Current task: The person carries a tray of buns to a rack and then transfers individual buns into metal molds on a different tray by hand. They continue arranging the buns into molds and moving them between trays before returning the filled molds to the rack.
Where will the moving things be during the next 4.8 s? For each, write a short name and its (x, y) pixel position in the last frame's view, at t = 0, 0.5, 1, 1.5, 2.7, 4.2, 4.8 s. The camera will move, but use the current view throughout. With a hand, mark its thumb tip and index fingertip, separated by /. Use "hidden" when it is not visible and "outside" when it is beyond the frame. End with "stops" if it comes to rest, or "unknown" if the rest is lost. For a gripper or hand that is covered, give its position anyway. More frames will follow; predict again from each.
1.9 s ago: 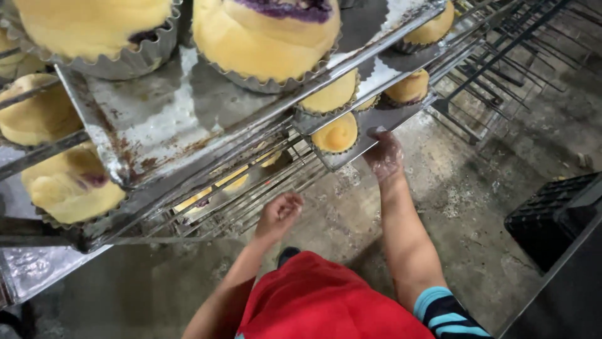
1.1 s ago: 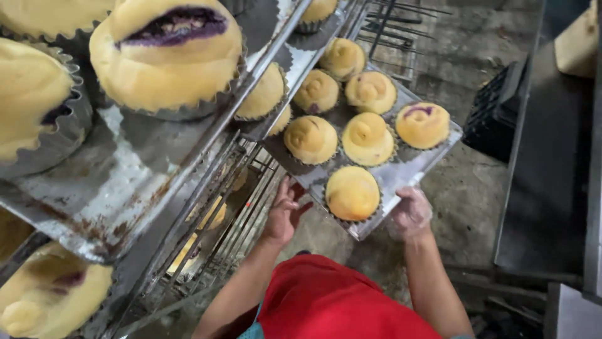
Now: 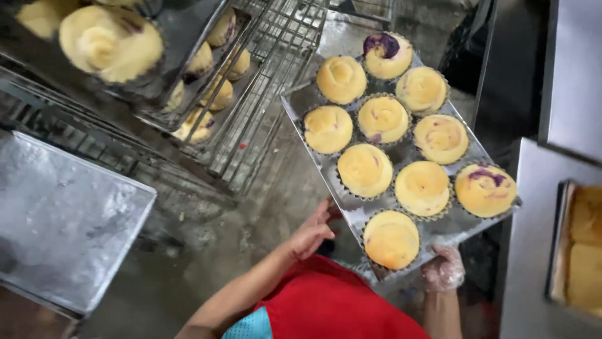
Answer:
metal baking tray of buns in molds: (395, 155) (348, 213) (283, 242) (222, 229) (163, 189) (169, 187) (169, 187)
golden swirl bun: (391, 239) (346, 306) (302, 329) (241, 298) (178, 255) (123, 299) (111, 315)
fluted metal mold: (390, 242) (347, 308) (304, 329) (245, 298) (186, 252) (120, 300) (103, 320)
golden swirl bun: (422, 187) (375, 251) (312, 269) (247, 247) (189, 207) (196, 210) (196, 210)
fluted metal mold: (422, 193) (378, 253) (316, 270) (251, 250) (194, 210) (201, 213) (201, 213)
swirl bun with purple streak: (485, 189) (434, 252) (361, 253) (288, 232) (232, 188) (242, 192) (242, 192)
fluted metal mold: (483, 193) (434, 253) (363, 254) (291, 233) (236, 189) (246, 193) (246, 193)
golden swirl bun: (365, 169) (319, 231) (259, 269) (198, 250) (141, 209) (137, 217) (137, 217)
fluted metal mold: (364, 175) (319, 236) (261, 272) (202, 253) (145, 212) (143, 220) (143, 220)
golden swirl bun with purple flecks: (440, 138) (391, 197) (313, 217) (245, 205) (191, 162) (197, 170) (197, 170)
fluted metal mold: (439, 143) (393, 200) (315, 219) (248, 206) (196, 164) (202, 172) (202, 172)
left hand: (329, 235)/(339, 196) (279, 298)/(295, 254) outside/(242, 303) (185, 314)/(186, 282) (174, 282)/(128, 263) (127, 306)/(125, 289) (124, 308)/(88, 300)
right hand: (439, 246)/(437, 243) (400, 299)/(403, 295) (356, 303)/(350, 288) (286, 280)/(282, 276) (251, 153)/(254, 154) (127, 323)/(90, 304) outside/(89, 319)

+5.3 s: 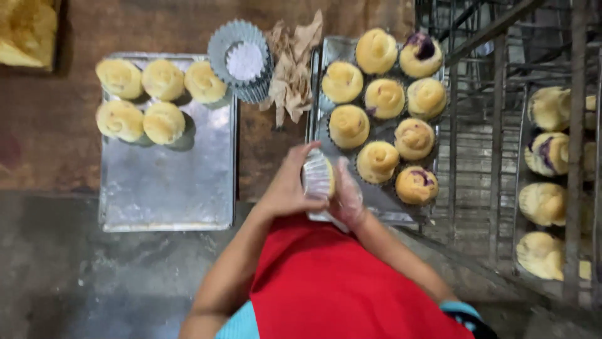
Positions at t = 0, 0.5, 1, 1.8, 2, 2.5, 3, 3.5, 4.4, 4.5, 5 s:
golden swirl bun: (329, 177) (329, 229) (222, 185) (173, 118) (187, 117) (174, 118) stops
fluted metal mold: (317, 176) (288, 194) (148, 180) (120, 190) (146, 181) (248, 160) (246, 136) stops
golden swirl bun: (378, 161) (378, 161) (378, 161) (378, 161) (378, 161) (378, 161) (354, 152) (349, 156) (325, 171) (323, 173) (322, 179)
fluted metal mold: (377, 166) (377, 166) (377, 166) (377, 166) (377, 166) (377, 166) (352, 158) (347, 161) (323, 176) (321, 176) (319, 182)
left hand: (325, 202)/(317, 142) (301, 223)/(289, 161) (171, 204)/(151, 150) (93, 194)/(127, 166) (122, 183)/(148, 158) (231, 144)/(236, 142) (265, 164)/(263, 150) (299, 179)/(300, 167) (291, 178)/(291, 165) (292, 180)/(290, 163) (299, 190)/(291, 161)
right hand: (345, 154)/(313, 154) (325, 161)/(296, 166) (254, 154)/(220, 157) (186, 119)/(205, 101) (203, 118)/(222, 101) (297, 172)/(311, 153) (334, 162)/(363, 130) (327, 171)/(353, 131) (343, 159)/(344, 159) (330, 163)/(337, 155) (322, 169)/(330, 162)

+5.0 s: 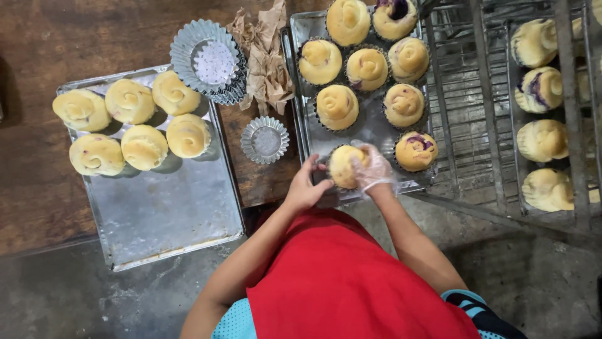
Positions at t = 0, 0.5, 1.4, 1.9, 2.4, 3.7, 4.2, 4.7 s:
golden swirl bun: (348, 167) (327, 177) (328, 161) (307, 169) (284, 178) (123, 190) (132, 191) (132, 191)
fluted metal mold: (345, 170) (319, 187) (312, 167) (301, 176) (250, 190) (1, 262) (230, 177) (281, 138)
left hand: (331, 183)/(316, 155) (310, 174)/(320, 156) (316, 205)/(311, 136) (313, 202)/(291, 144) (281, 225)/(245, 154) (34, 271)/(38, 223) (179, 228)/(160, 158) (254, 184)/(235, 158)
right hand: (350, 157)/(356, 149) (344, 155)/(330, 159) (361, 141)/(330, 136) (314, 157)/(295, 152) (308, 159)/(272, 165) (137, 194)/(146, 166) (259, 165)/(260, 163) (311, 137)/(315, 135)

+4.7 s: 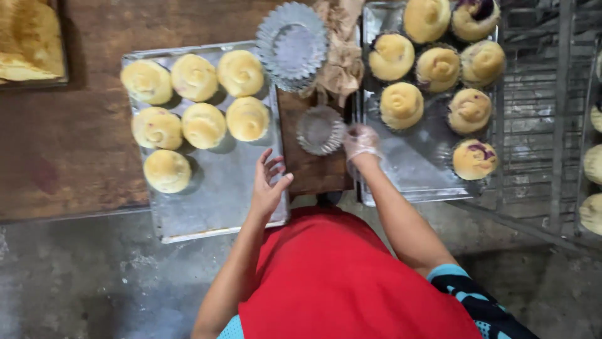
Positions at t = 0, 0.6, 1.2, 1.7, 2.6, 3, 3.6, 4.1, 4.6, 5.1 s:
swirl bun with purple streak: (474, 159) (480, 151) (354, 191) (355, 195) (339, 188) (331, 185) (232, 179) (214, 173) (206, 170) (206, 170)
fluted metal mold: (469, 162) (471, 155) (338, 192) (337, 195) (364, 176) (313, 190) (105, 212) (126, 217) (262, 173) (316, 131)
left hand: (290, 177)/(270, 150) (379, 164)/(371, 139) (309, 175)/(346, 167) (330, 194)/(332, 154) (375, 209)/(370, 140) (322, 218)/(308, 152) (106, 229)/(63, 199) (125, 232)/(92, 204) (267, 204)/(233, 151) (327, 153)/(297, 112)
right hand: (343, 132)/(347, 130) (447, 163)/(489, 124) (368, 226)/(344, 158) (356, 213)/(330, 170) (374, 153)/(348, 152) (333, 153)/(298, 159) (259, 149)/(244, 157) (243, 159)/(248, 137) (305, 162)/(308, 145) (373, 124)/(395, 80)

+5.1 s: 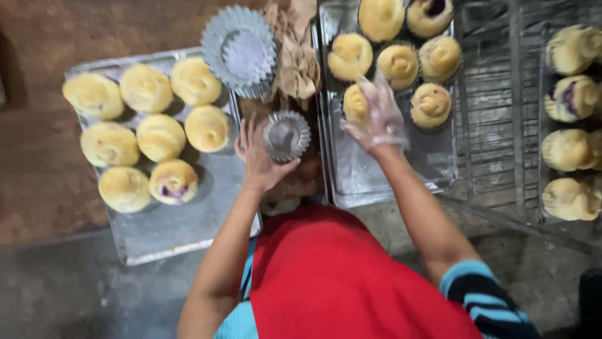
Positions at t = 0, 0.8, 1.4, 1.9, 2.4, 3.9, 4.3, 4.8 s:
fluted metal mold: (286, 136) (278, 126) (278, 126) (278, 126) (278, 126) (278, 126) (278, 126) hidden
golden swirl bun: (359, 104) (344, 169) (367, 156) (304, 171) (243, 184) (200, 164) stops
fluted metal mold: (357, 110) (336, 173) (359, 159) (330, 174) (172, 223) (64, 278) (259, 172) (267, 122)
left hand: (297, 159)/(265, 118) (327, 169)/(334, 141) (362, 186)/(347, 127) (335, 198)/(319, 140) (230, 231)/(188, 164) (128, 265)/(116, 194) (244, 208)/(204, 148) (237, 184)/(210, 162)
right hand: (343, 128)/(361, 84) (337, 198)/(335, 157) (390, 140)/(351, 133) (345, 164)/(317, 146) (274, 162)/(239, 165) (201, 191)/(202, 178) (293, 154)/(295, 146) (304, 126)/(312, 101)

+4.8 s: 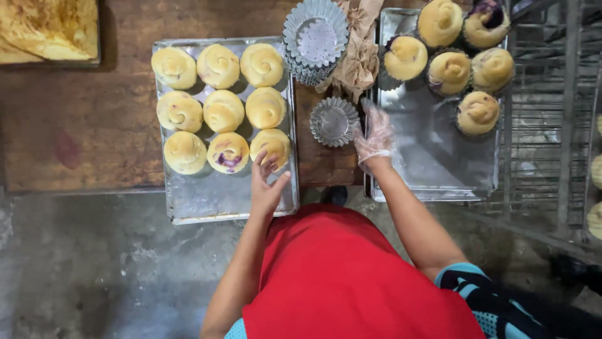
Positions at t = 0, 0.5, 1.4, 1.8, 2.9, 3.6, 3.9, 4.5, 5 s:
golden swirl bun with purple flecks: (478, 112) (483, 106) (350, 167) (363, 164) (346, 176) (229, 182) (210, 183) (192, 195) (192, 195)
fluted metal mold: (474, 117) (479, 113) (330, 166) (337, 164) (305, 173) (100, 272) (116, 275) (236, 200) (344, 119)
left hand: (288, 176)/(265, 152) (317, 172)/(299, 151) (334, 174)/(333, 136) (351, 177)/(338, 135) (339, 214)/(308, 135) (67, 322)/(58, 260) (79, 318)/(78, 261) (206, 241)/(199, 180) (286, 170)/(264, 137)
right hand: (355, 131)/(368, 107) (451, 115)/(508, 80) (350, 199)/(355, 152) (358, 176)/(361, 159) (372, 152)/(329, 156) (233, 190)/(231, 159) (216, 196)/(207, 171) (245, 187)/(242, 186) (370, 123)/(374, 119)

